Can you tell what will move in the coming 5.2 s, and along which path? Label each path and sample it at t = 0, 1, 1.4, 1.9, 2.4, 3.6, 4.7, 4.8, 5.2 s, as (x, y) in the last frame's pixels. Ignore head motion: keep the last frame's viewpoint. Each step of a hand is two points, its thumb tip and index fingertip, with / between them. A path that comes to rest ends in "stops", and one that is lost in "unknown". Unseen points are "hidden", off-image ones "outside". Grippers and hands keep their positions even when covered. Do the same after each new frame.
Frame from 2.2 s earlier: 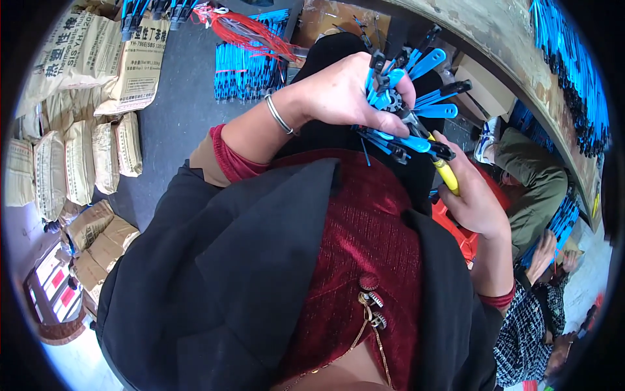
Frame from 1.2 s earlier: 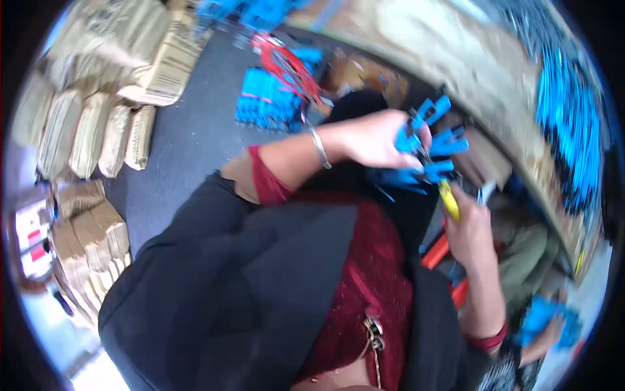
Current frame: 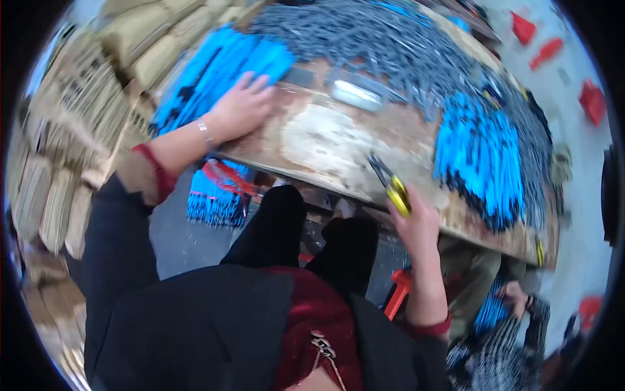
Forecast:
assembled blue umbrella frame: (234, 83) (265, 116) stops
bunch of blue umbrella ribs: hidden (435, 94) (399, 139) (386, 160) (386, 159) (390, 150) (377, 169) (371, 166) (386, 163)
left hand: (260, 115)/(263, 105) (363, 102)/(366, 100) (388, 112)/(400, 119) (392, 127)/(400, 119) (378, 141)/(387, 143) (396, 127)/(397, 114) (384, 123)/(391, 122) (370, 122)/(379, 123) (389, 125)/(398, 125)
right hand: (392, 203)/(406, 188) (431, 109)/(448, 111) (397, 140)/(405, 141) (387, 185)/(388, 177) (502, 151)/(510, 152) (394, 153)/(401, 141) (479, 113)/(484, 109) (494, 98)/(496, 97) (397, 195)/(399, 191)

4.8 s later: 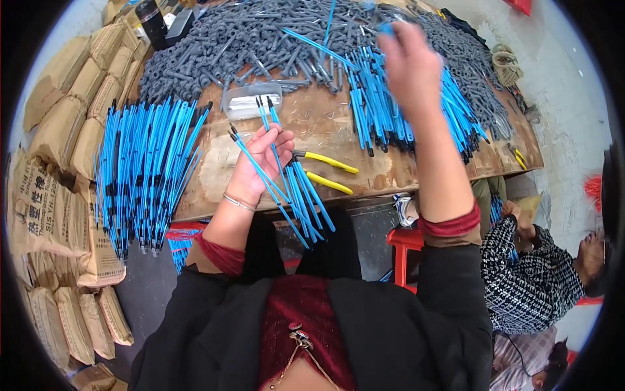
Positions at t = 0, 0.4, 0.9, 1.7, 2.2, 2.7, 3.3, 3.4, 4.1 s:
left hand: (267, 131)/(275, 126) (278, 128)/(289, 123) (274, 142)/(283, 135) (264, 140)/(274, 121) (263, 152)/(274, 137) (259, 143)/(269, 135) (264, 143)/(271, 128) (270, 139)/(275, 125) (260, 140)/(270, 134)
right hand: (376, 39)/(380, 35) (322, 190)/(324, 182) (418, 77)/(424, 76) (320, 160)/(330, 158) (352, 87)/(364, 91) (380, 77)/(377, 75) (311, 159)/(310, 154) (327, 121)/(329, 121) (372, 76)/(379, 74)

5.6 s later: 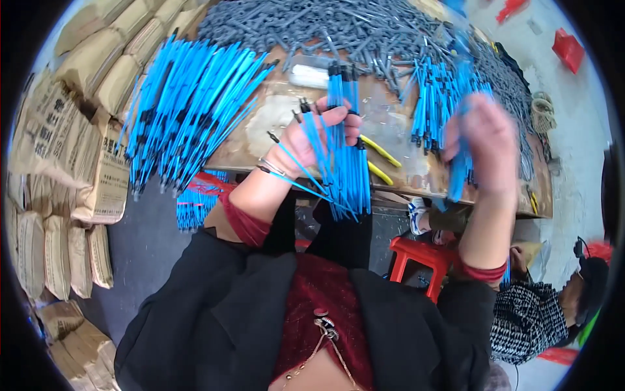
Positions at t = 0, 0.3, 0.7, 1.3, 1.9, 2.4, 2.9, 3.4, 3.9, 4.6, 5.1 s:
yellow-handled pliers: (375, 156) (375, 156) (375, 156) (366, 146) (356, 134) (357, 128) stops
bunch of blue umbrella ribs: (346, 145) (344, 159) (331, 199) (311, 189) (301, 174) (301, 171) (303, 181) (300, 176) (303, 170) (303, 181) (303, 179)
thin metal wire: hidden hidden hidden hidden hidden hidden (327, 70) (321, 101) (310, 160) (311, 155) (309, 150)
left hand: (337, 108)/(345, 106) (341, 125)/(350, 123) (333, 195)/(348, 179) (321, 191)/(329, 176) (309, 169)/(317, 165) (311, 171)/(318, 166) (316, 181)/(323, 175) (309, 177)/(317, 169) (314, 180)/(320, 167) (317, 181)/(328, 173) (315, 181)/(324, 171)
right hand: (466, 115)/(460, 109) (372, 177)/(375, 174) (343, 218)/(349, 212) (315, 160)/(306, 133) (367, 146)/(370, 129) (328, 69)/(329, 66) (329, 58)/(333, 59) (282, 245)/(281, 246) (328, 157)/(327, 152) (316, 158)/(316, 156) (323, 149)/(321, 144)

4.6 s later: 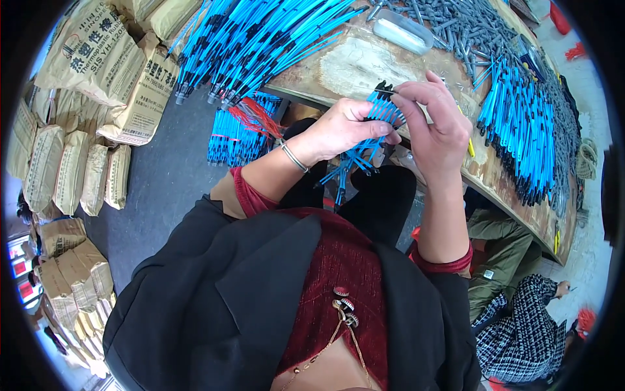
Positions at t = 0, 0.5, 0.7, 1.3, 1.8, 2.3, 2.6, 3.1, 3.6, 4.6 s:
bunch of blue umbrella ribs: (377, 121) (378, 119) (375, 113) stops
thin metal wire: (398, 93) (397, 89) (416, 103) (413, 84) (414, 85) (414, 82) (414, 81) (414, 80) (409, 79) (401, 74)
left hand: (389, 128)/(400, 124) (387, 127)/(397, 120) (382, 119)/(392, 113) (385, 114)/(395, 108) stops
right hand: (402, 98)/(405, 94) (411, 91)/(411, 86) (443, 103)/(443, 100) (441, 114)/(432, 91) (444, 114)/(435, 89) (438, 106)/(433, 86) (451, 104)/(437, 85) (454, 108)/(439, 84) (436, 106)/(428, 85) (427, 99)/(421, 82)

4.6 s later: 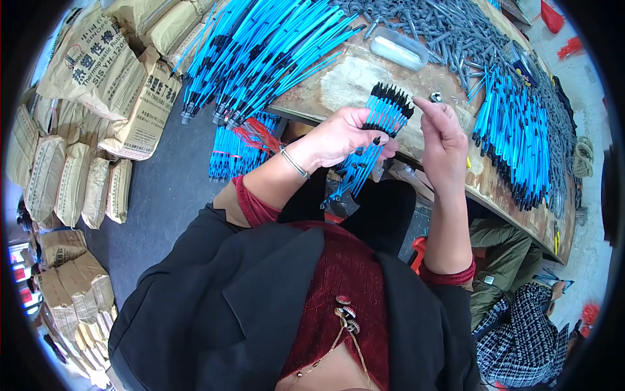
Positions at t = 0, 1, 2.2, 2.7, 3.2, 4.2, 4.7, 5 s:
bunch of blue umbrella ribs: (378, 129) (375, 128) (372, 140) (371, 138) (375, 134) stops
thin metal wire: (398, 94) (395, 96) (390, 143) (389, 138) hidden hidden hidden hidden
thin metal wire: hidden hidden hidden (430, 62) (394, 128) (401, 128) stops
left hand: (385, 136)/(396, 125) (383, 139)/(396, 131) (374, 155)/(389, 147) (373, 156)/(387, 148) (379, 149)/(391, 142) stops
right hand: (424, 116)/(418, 101) (424, 111)/(416, 100) (400, 46)/(404, 47) (442, 66)/(433, 64) (437, 147)/(435, 133) (441, 141)/(435, 121) (438, 133)/(430, 116) (436, 134)/(428, 115)

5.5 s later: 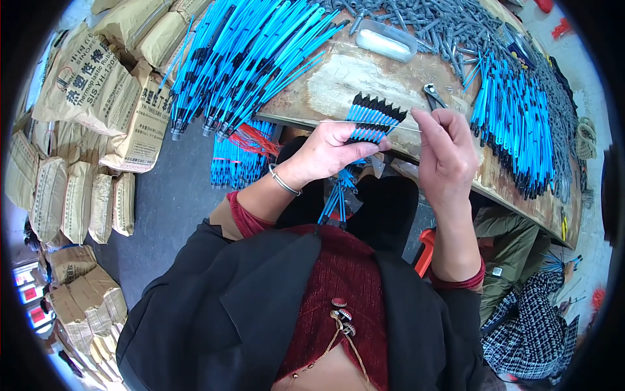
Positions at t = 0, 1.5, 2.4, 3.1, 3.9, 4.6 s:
bunch of blue umbrella ribs: (367, 132) (365, 141) (367, 142) (368, 134) (360, 115) (351, 176)
thin metal wire: (389, 126) (374, 133) (370, 131) hidden hidden (340, 213)
left hand: (375, 150)/(386, 141) (372, 158)/(384, 151) (376, 157)/(389, 148) (376, 148)/(388, 140) (372, 110)/(383, 99) (347, 197)/(368, 187)
right hand: (424, 127)/(416, 112) (401, 133)/(398, 114) (389, 129)/(386, 108) (421, 120)/(424, 99) (448, 114)/(444, 102) (434, 51)/(436, 49)

